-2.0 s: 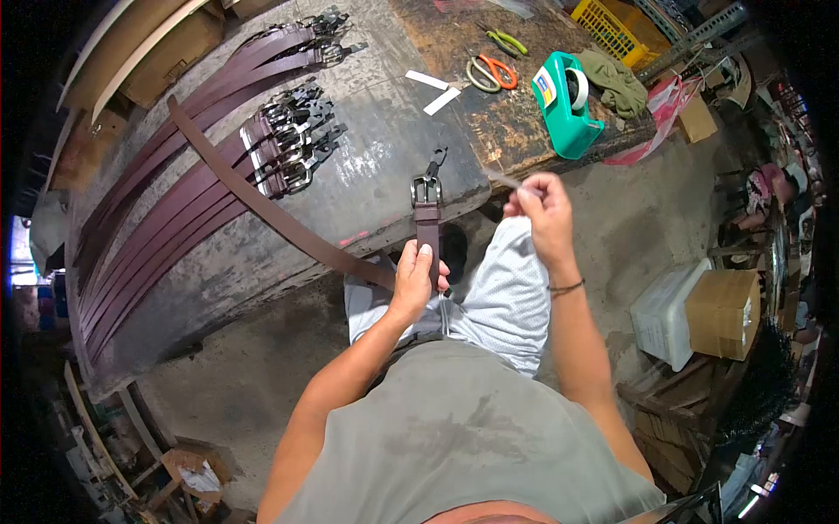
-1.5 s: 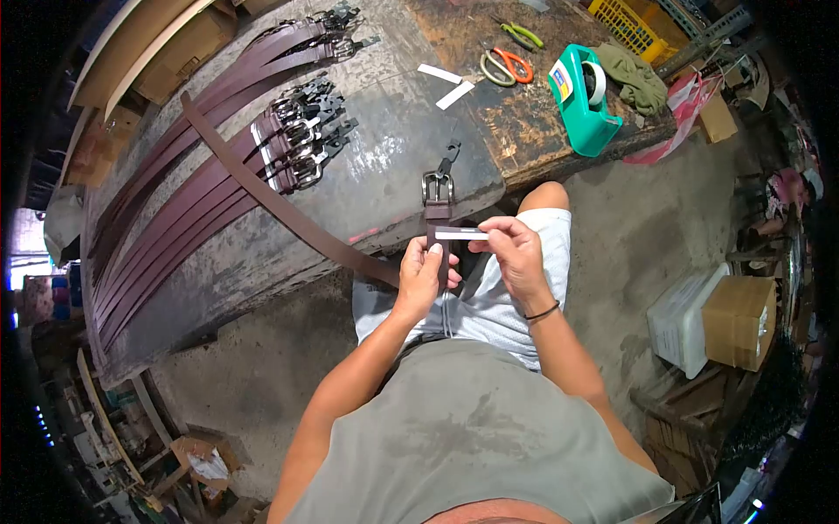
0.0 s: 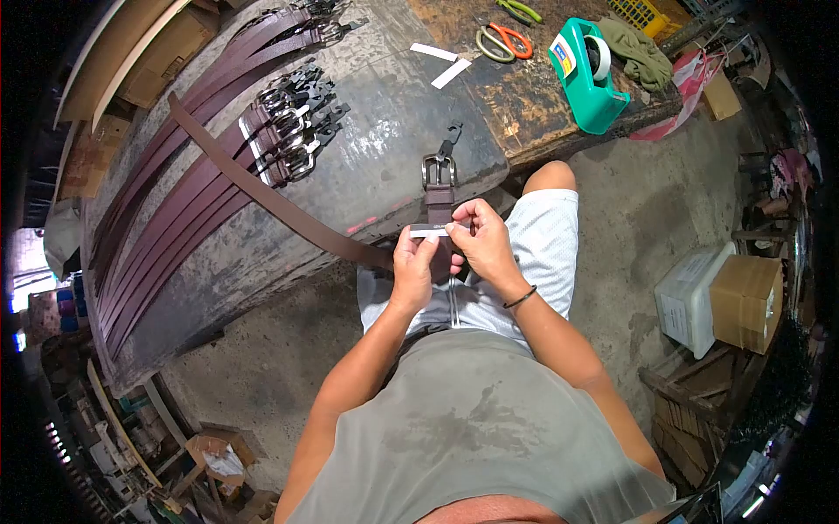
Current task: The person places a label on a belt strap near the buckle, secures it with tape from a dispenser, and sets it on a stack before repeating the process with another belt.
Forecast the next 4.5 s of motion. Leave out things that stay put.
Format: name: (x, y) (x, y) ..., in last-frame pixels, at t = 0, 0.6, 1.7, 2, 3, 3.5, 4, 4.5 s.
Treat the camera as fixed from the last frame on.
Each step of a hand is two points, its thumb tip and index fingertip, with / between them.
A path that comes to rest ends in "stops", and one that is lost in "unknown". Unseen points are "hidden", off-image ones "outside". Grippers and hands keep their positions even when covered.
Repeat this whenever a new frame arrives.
brown leather belt with metal buckle: (341, 245) (340, 245) (343, 246) (342, 246) (341, 245) (342, 248) (339, 246) (313, 248)
left hand: (435, 232)/(436, 229) (426, 231)/(436, 228) (427, 229)/(435, 228) (424, 230)/(433, 230) (419, 229)/(427, 231) (421, 229)/(424, 233) (425, 227)/(435, 229) (418, 225)/(436, 238)
right hand: (449, 227)/(456, 219) (452, 226)/(455, 218) (450, 226)/(456, 217) (448, 227)/(459, 215) (446, 226)/(457, 214) (446, 228)/(457, 212) (446, 225)/(453, 208) (427, 251)/(422, 208)

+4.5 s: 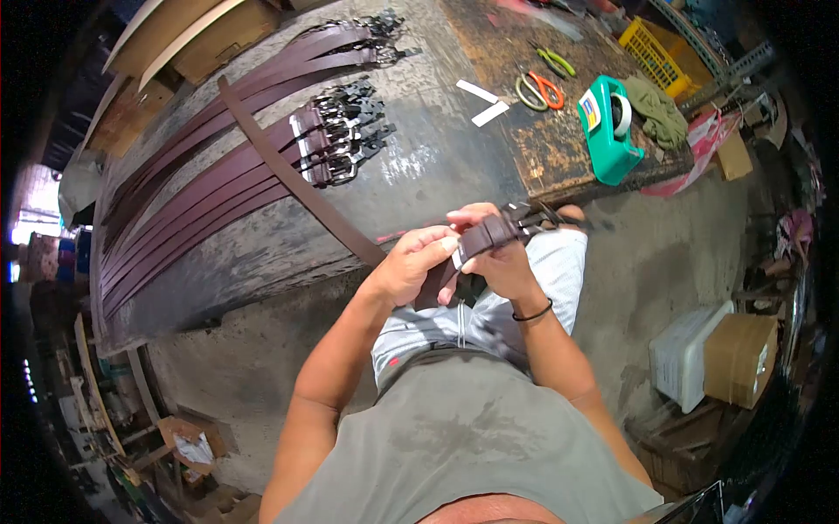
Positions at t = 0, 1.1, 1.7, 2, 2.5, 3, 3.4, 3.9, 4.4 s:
brown leather belt with metal buckle: (355, 242) (358, 259) (369, 264) stops
white label strip: (458, 257) (493, 270) (468, 263) stops
left hand: (451, 238)/(464, 253) (483, 266)/(487, 267) (461, 257)/(465, 265) stops
right hand: (457, 262)/(458, 224) (516, 258)/(498, 262) (474, 254)/(475, 264) stops

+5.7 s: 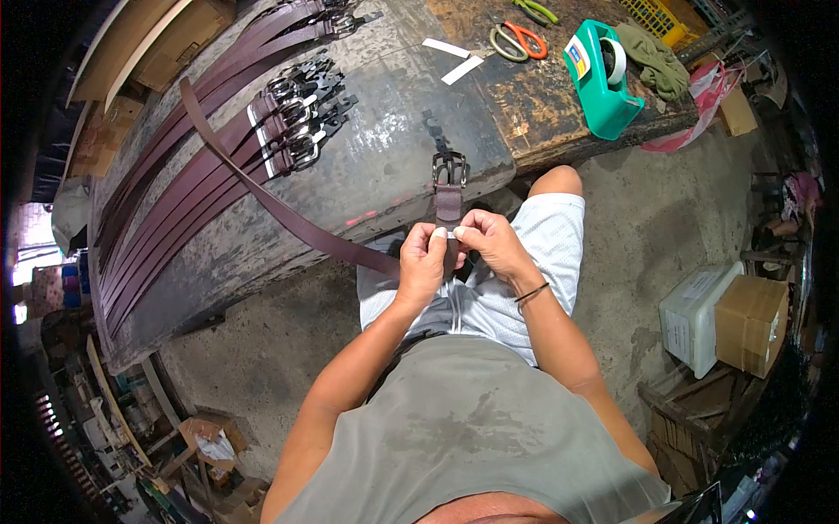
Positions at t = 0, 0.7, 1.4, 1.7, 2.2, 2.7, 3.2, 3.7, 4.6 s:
brown leather belt with metal buckle: (338, 246) (341, 248) (340, 249) (341, 250) (341, 250) (340, 249) (324, 244) stops
right hand: (457, 229)/(461, 236) (453, 230)/(464, 236) (454, 228)/(464, 235) (454, 227)/(463, 236) (455, 226)/(462, 235) (454, 226)/(460, 235) (627, 163)/(620, 166) (626, 78)/(626, 94) (635, 99)/(646, 94)

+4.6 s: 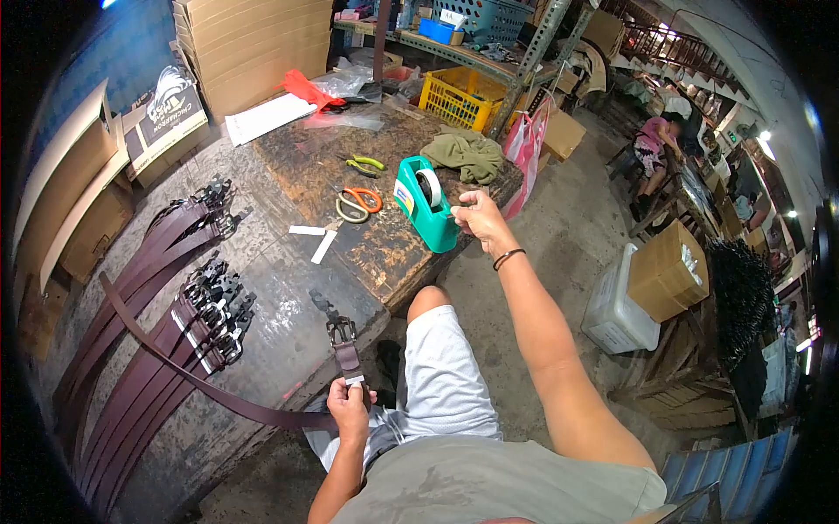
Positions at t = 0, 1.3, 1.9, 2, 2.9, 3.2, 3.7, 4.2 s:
small piece of clear tape: (450, 212) (460, 207) (457, 287) (450, 294) (452, 332) (455, 331) (474, 331) (465, 346)
right hand: (452, 211)/(461, 199) (460, 228)/(466, 203) (464, 316)/(459, 289) (461, 322)/(454, 296) (454, 343)/(456, 328) (453, 342)/(463, 323) (476, 329)/(473, 334) (463, 345)/(466, 345)

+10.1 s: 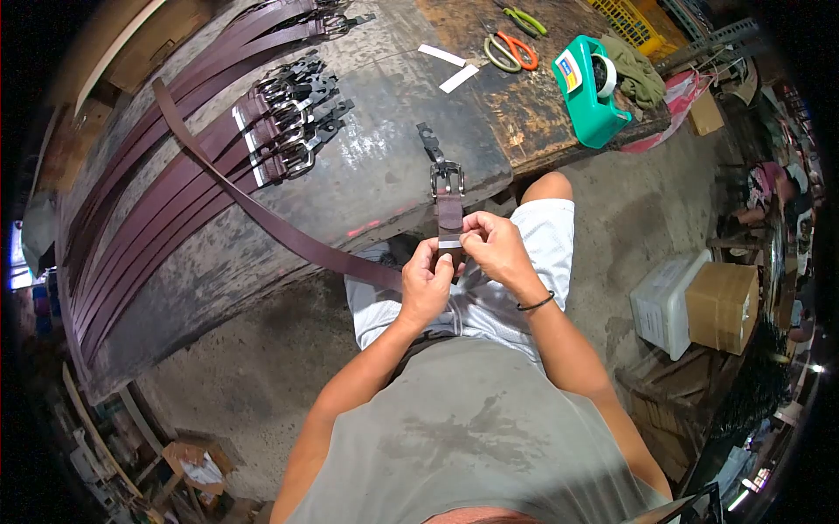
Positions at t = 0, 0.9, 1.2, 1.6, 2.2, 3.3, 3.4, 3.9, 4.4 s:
brown leather belt with metal buckle: (337, 261) (335, 259) (335, 259) (332, 243) (441, 215) (338, 259) stops

